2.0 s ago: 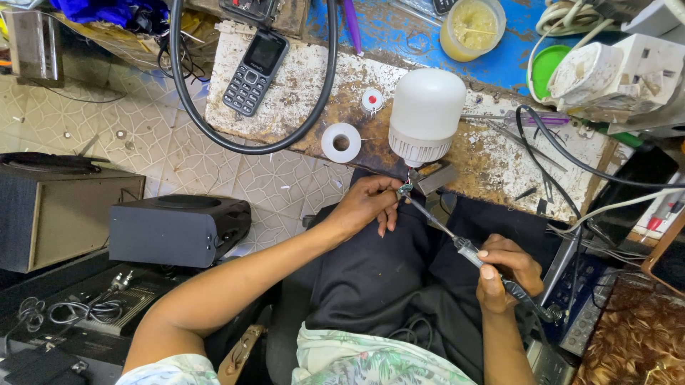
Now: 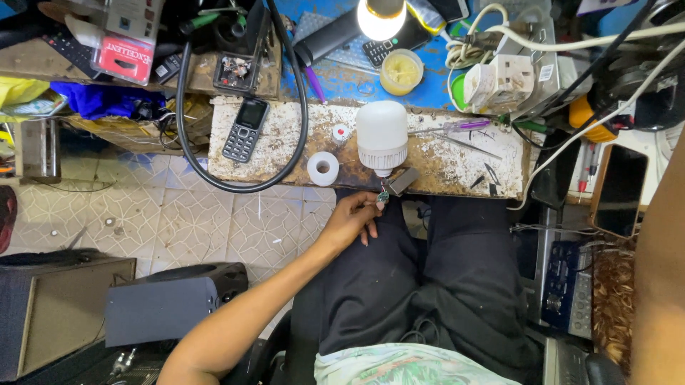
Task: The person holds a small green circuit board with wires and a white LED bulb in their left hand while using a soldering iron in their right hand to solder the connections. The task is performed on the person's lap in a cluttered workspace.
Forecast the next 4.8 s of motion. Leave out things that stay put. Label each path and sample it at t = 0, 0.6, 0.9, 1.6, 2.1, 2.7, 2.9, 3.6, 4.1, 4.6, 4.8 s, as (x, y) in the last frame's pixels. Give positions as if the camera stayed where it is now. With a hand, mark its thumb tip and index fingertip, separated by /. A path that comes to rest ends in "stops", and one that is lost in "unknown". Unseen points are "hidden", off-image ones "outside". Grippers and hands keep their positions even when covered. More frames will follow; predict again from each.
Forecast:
white LED bulb: (382, 137) (382, 137) (382, 137) (382, 137) (382, 137) (419, 123) (392, 128) (446, 237) (440, 230) (429, 216) (429, 215)
small green circuit board with wires: (383, 197) (383, 202) (391, 204) (397, 209) (410, 203) (419, 195) (421, 195) (459, 246) (451, 244) stops
small metal transformer: (402, 181) (402, 181) (402, 181) (402, 188) (433, 171) stops
left hand: (380, 208)/(385, 202) (378, 201)/(384, 203) (389, 197)/(398, 212) (390, 199)/(408, 207) (407, 195)/(404, 214) (445, 194)/(443, 186) (400, 176)/(421, 166) (453, 257)/(444, 241) (454, 253)/(448, 228) (455, 249)/(455, 233) (454, 247)/(455, 233)
right hand: (587, 137)/(563, 152) (384, 213)/(378, 220) (390, 219)/(381, 229) (398, 219)/(393, 231) (413, 211)/(404, 222) (426, 204)/(416, 217) (431, 204)/(421, 214) (472, 243)/(470, 256) (466, 239)/(465, 255) (462, 243)/(456, 257) (462, 244)/(457, 259)

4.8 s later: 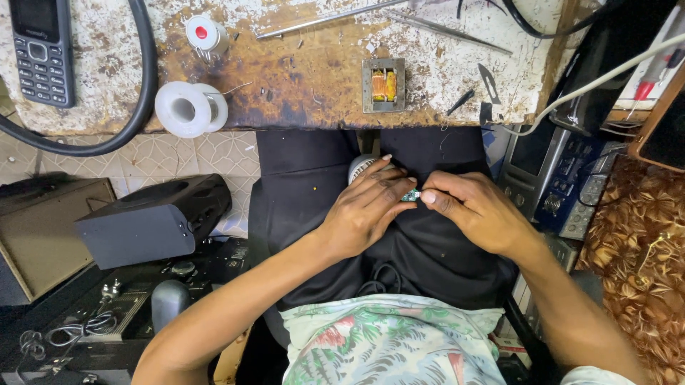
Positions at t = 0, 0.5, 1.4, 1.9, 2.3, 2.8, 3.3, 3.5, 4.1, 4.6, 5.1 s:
white LED bulb: (366, 173) (360, 171) (371, 165) (374, 165) (374, 165) (376, 160) (375, 159) (376, 159) (367, 157) stops
small green circuit board with wires: (410, 195) (407, 196) (410, 203) (411, 207) (406, 210) stops
left hand: (415, 201)/(417, 182) (414, 202)/(414, 184) (408, 202)/(408, 202) (404, 203)/(409, 205) (412, 217)/(405, 213) (411, 215)/(406, 215) (410, 217)/(407, 218) (413, 220)/(407, 215) (408, 223)/(413, 205) (412, 221)/(419, 194) (416, 221)/(420, 197)
right hand: (430, 189)/(425, 205) (424, 196)/(422, 207) (422, 208)/(421, 207) (427, 204)/(431, 215) (424, 210)/(425, 216) (427, 210)/(431, 219) (427, 212)/(435, 223) (425, 218)/(428, 219) (419, 229)/(419, 208) (430, 210)/(423, 220) (424, 213)/(424, 231)

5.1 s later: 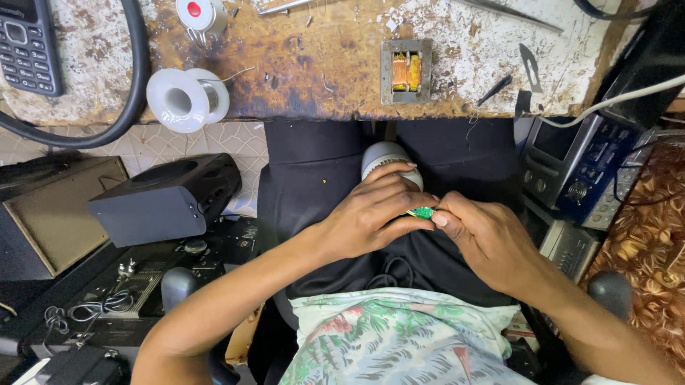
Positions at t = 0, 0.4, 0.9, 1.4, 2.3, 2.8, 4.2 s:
left hand: (434, 224)/(440, 199) (434, 225)/(437, 204) (429, 221)/(437, 200) (431, 222)/(439, 200) (431, 230)/(420, 216) (433, 235)/(424, 216) (422, 232)/(418, 218)
right hand: (443, 213)/(441, 231) (451, 204)/(447, 230) (447, 206)/(447, 229) (448, 210)/(448, 231) (445, 199)/(435, 224) (441, 201)/(435, 230) (430, 221)/(424, 211)

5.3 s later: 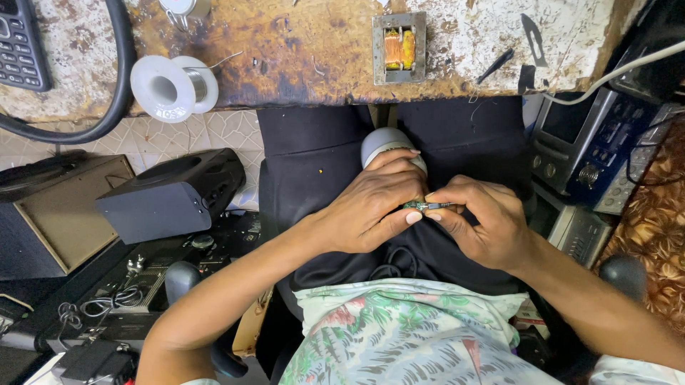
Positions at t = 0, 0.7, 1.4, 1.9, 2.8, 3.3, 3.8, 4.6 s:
white LED bulb: (389, 149) (388, 148) (388, 148) (389, 149) (390, 154) (392, 163) (398, 184) (390, 174)
small green circuit board with wires: (415, 204) (414, 207) (415, 203) (422, 200) (417, 193) (414, 183) (409, 171) (383, 158)
left hand: (422, 215)/(420, 209) (422, 218)/(418, 209) (422, 214)/(418, 207) (420, 208)/(423, 210) (422, 198)/(424, 180) (424, 193)/(424, 173) (410, 167)/(406, 147) (374, 136)/(378, 127)
right hand: (432, 206)/(425, 196) (432, 208)/(425, 197) (434, 204)/(426, 192) (438, 199)/(427, 189) (445, 187)/(435, 183) (446, 176)/(431, 176) (425, 155)/(413, 158) (415, 147)/(404, 148)

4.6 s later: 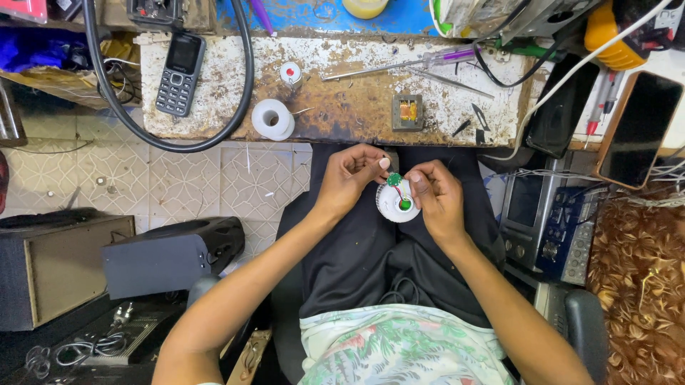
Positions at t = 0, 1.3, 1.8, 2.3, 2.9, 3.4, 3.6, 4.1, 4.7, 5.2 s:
soldering iron: hidden hidden hidden (498, 233) (462, 223) stops

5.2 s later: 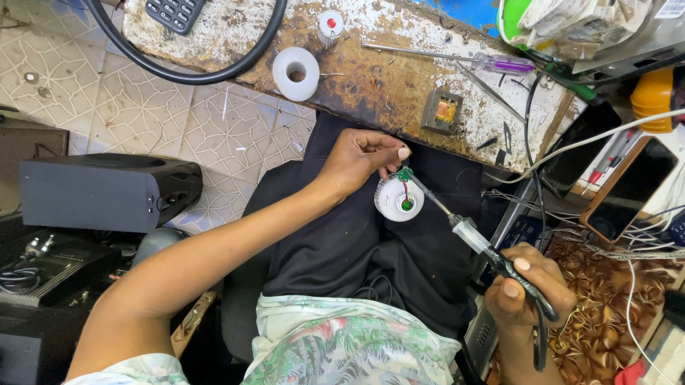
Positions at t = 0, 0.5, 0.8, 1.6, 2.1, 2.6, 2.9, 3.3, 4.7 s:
soldering iron: (474, 237) (474, 237) (475, 236) (475, 232) (475, 231) (474, 231) (474, 232) (475, 231) (488, 219)
right hand: (515, 282)/(530, 271) (516, 282)/(530, 270) (515, 280)/(531, 270) (514, 279)/(530, 266) (515, 277)/(530, 265) (514, 277)/(531, 265) (513, 277)/(529, 265) (513, 278)/(530, 266) (540, 251)/(547, 238)

